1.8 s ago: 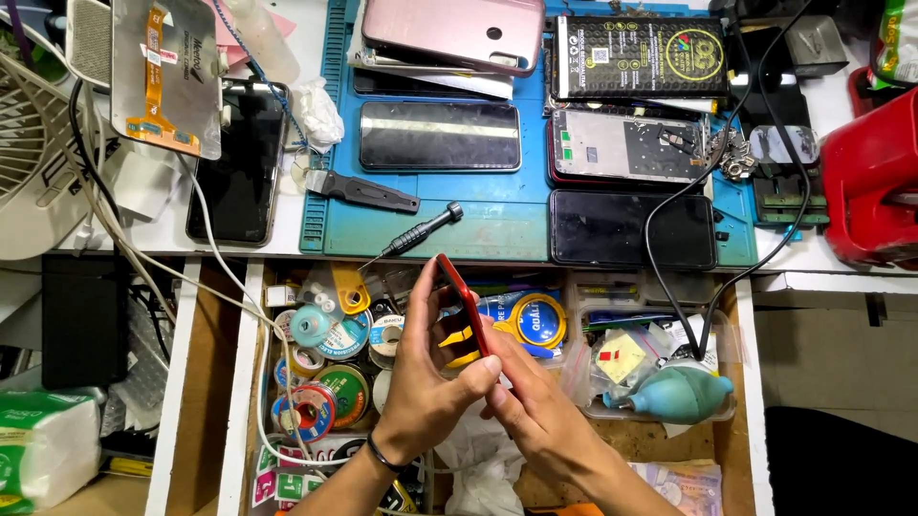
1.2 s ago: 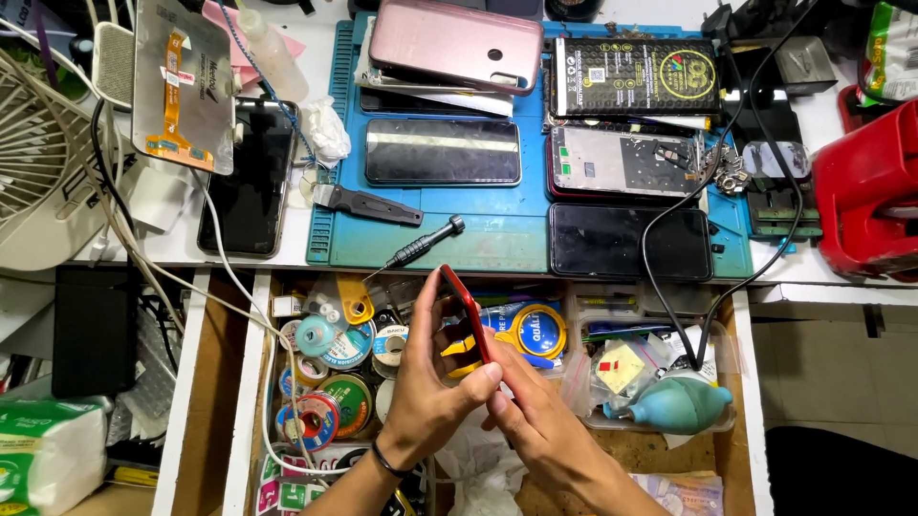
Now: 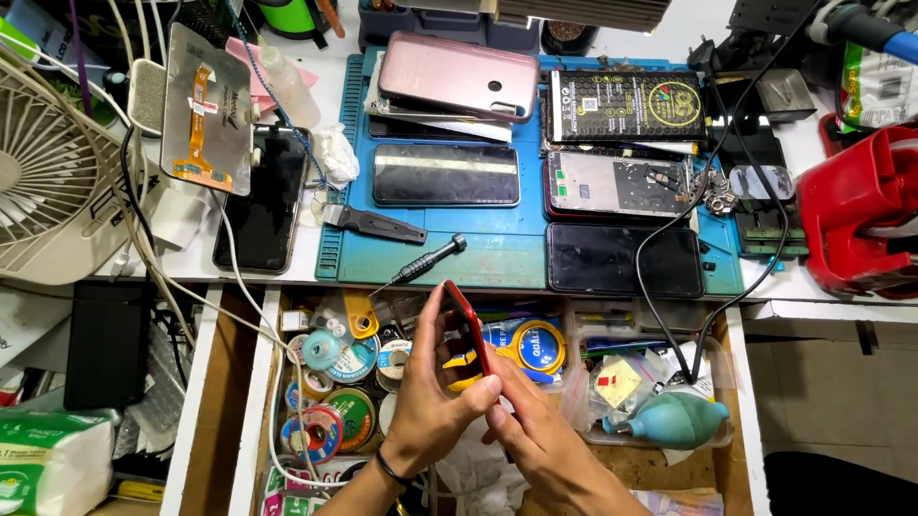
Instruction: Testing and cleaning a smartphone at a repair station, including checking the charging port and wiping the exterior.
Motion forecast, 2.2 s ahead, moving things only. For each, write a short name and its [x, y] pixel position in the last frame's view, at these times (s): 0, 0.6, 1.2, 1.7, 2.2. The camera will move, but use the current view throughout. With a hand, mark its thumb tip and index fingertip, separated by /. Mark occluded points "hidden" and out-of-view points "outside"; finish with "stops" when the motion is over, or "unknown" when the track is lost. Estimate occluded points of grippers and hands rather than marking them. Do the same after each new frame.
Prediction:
red smartphone: [468, 334] [499, 359] [571, 326] [580, 325] [592, 330]
white charging cable: [273, 444] [273, 444] [275, 457] [276, 455] [315, 444]
left hand: [489, 380]/[445, 287] [467, 373]/[437, 275] [469, 494]/[466, 499] [490, 472]/[491, 459] [549, 441]/[538, 445]
right hand: [488, 401]/[470, 337] [530, 381]/[478, 377] [615, 348]/[528, 315] [627, 344]/[538, 314] [643, 344]/[556, 306]

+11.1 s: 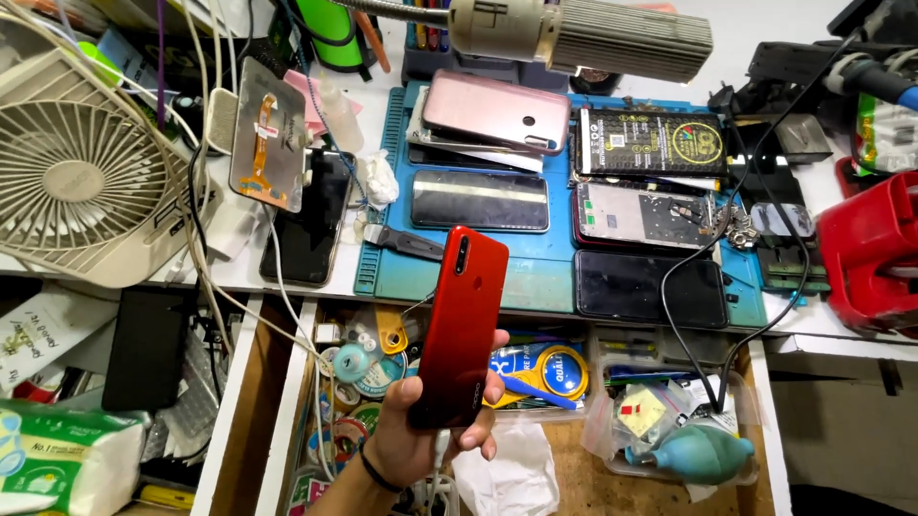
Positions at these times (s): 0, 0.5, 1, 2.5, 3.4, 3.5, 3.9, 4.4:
white charging cable: [316, 437] [317, 442] [316, 440] [314, 410] [319, 414] [320, 417] [320, 417] [313, 424]
white wiping tissue: [509, 470] [512, 464] [552, 450] [566, 433] [517, 461] [517, 460] [518, 462] [500, 470]
left hand: [422, 381]/[503, 339] [418, 371]/[499, 335] [442, 384]/[493, 333] [506, 425]/[466, 329] [484, 421]/[464, 321] [487, 416]/[466, 320] [483, 420]/[467, 322] [477, 417]/[475, 323]

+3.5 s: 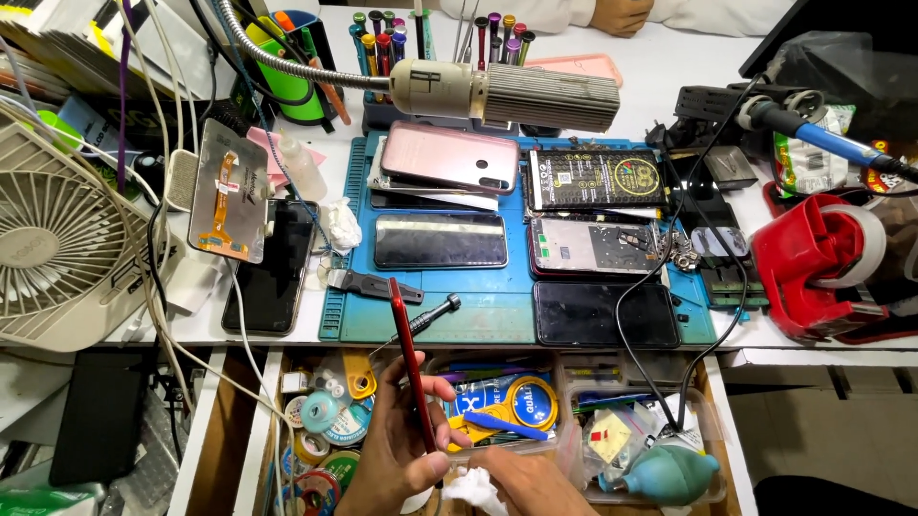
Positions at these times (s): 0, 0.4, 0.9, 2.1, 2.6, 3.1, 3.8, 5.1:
red smartphone: [413, 365] [410, 367] [408, 372] [433, 362] [494, 371] [493, 389] [501, 386] [483, 371]
white wiping tissue: [473, 492] [472, 493] [458, 503] hidden hidden hidden hidden hidden
left hand: [448, 450]/[425, 356] [444, 455]/[426, 358] [433, 451]/[433, 358] [448, 443]/[436, 356] [458, 459]/[458, 366] [481, 491]/[487, 393] [486, 478]/[491, 414] [446, 424]/[451, 364]
right hand: [478, 493]/[473, 477] [476, 487]/[474, 477] [480, 492]/[460, 477] [508, 435]/[484, 389] [524, 385]/[519, 339] [486, 440]/[496, 353] [495, 448]/[501, 352] [506, 415]/[523, 341]

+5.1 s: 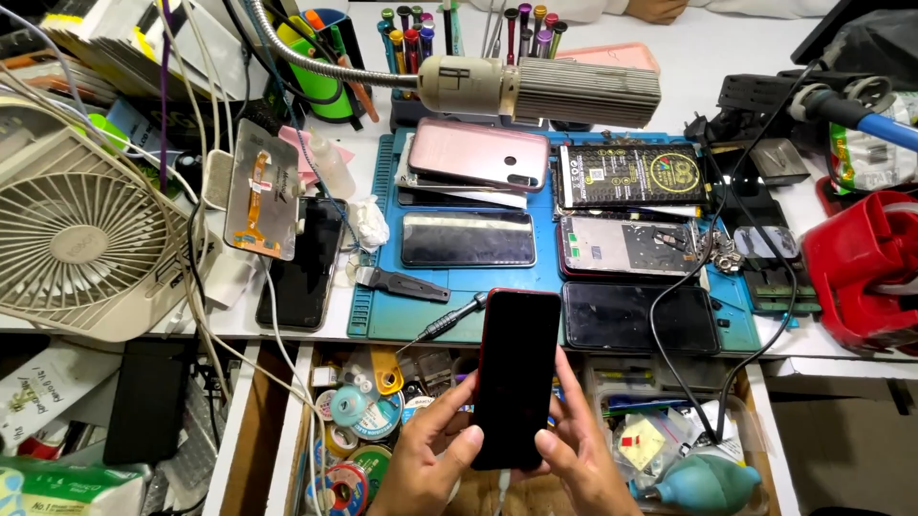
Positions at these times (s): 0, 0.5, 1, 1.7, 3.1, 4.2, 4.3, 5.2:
red smartphone: [516, 378] [521, 386] [528, 387] [534, 388] [538, 388] [536, 387] [536, 386] [550, 408]
white charging cable: [311, 466] [306, 490] [307, 493] [301, 495] [303, 483] [304, 472] [304, 471] [296, 485]
left hand: [478, 432]/[484, 370] [487, 477]/[503, 384] [494, 487]/[506, 390] [492, 499]/[511, 401] [510, 493]/[519, 408] [500, 477]/[516, 387] [497, 476]/[515, 388] [476, 475]/[515, 393]
right hand: [541, 426]/[557, 348] [521, 456]/[553, 353] [526, 446]/[558, 353] [522, 444]/[560, 351] [514, 454]/[558, 350] [527, 441]/[568, 351] [526, 443]/[568, 351] [557, 428]/[523, 366]

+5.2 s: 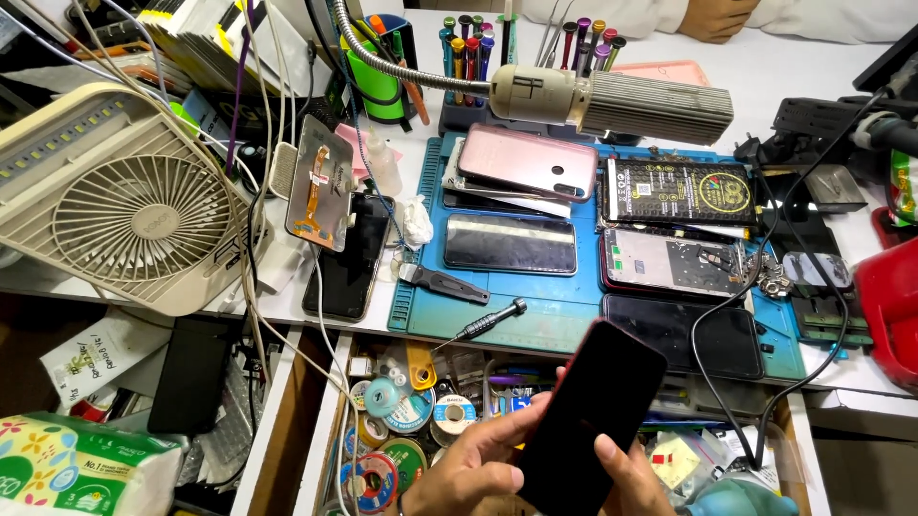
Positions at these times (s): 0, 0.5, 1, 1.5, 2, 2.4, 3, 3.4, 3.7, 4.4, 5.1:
red smartphone: [592, 416] [647, 422] [666, 433] [652, 427] [706, 442] [676, 424] [715, 430] [731, 415] [681, 414] [660, 411] [645, 416]
white charging cable: [343, 466] [336, 474] [357, 475] [355, 476] [363, 476] [354, 481] [358, 482] [359, 480] [372, 477] [371, 473] [358, 482]
left hand: [518, 474]/[556, 398] [561, 481]/[556, 504] [574, 492]/[569, 502] [576, 494]/[575, 501] [579, 489]/[579, 505] [571, 488]/[565, 510] [575, 501]/outside [544, 471]/[554, 487] [569, 482]/outside [570, 486]/outside [566, 488]/outside
right hand: [601, 436]/[563, 373] [658, 416]/[606, 370] [671, 443]/[616, 397] [733, 454]/[609, 383] [658, 396]/[621, 446] [760, 460]/[627, 359] [796, 478]/[684, 362] [808, 447]/[716, 351] [758, 425]/[667, 350] [735, 432]/[640, 354] [710, 437]/[618, 361]

